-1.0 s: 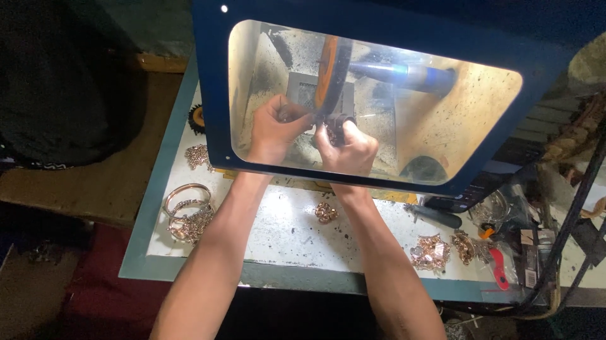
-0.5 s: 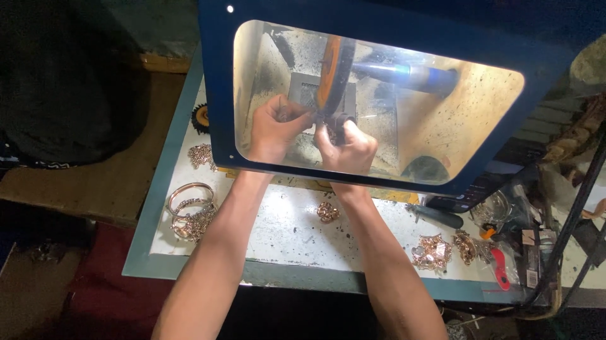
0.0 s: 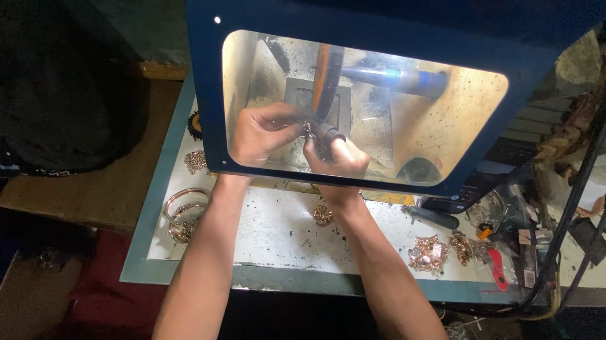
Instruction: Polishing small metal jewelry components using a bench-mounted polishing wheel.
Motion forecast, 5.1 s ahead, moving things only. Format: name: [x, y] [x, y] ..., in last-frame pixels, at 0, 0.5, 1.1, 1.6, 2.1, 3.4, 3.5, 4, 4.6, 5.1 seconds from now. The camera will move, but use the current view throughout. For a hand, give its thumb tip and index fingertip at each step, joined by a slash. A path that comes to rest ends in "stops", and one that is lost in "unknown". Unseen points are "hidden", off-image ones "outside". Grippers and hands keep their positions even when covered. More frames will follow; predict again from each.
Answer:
right hand: [307, 133]/[312, 143] [314, 143]/[323, 146] [314, 133]/[320, 149] [321, 126]/[325, 140] [317, 125]/[321, 135] [312, 135]/[321, 141] [306, 135]/[316, 138] [300, 130]/[313, 139] [303, 131]/[301, 137] [312, 117]/[318, 131]

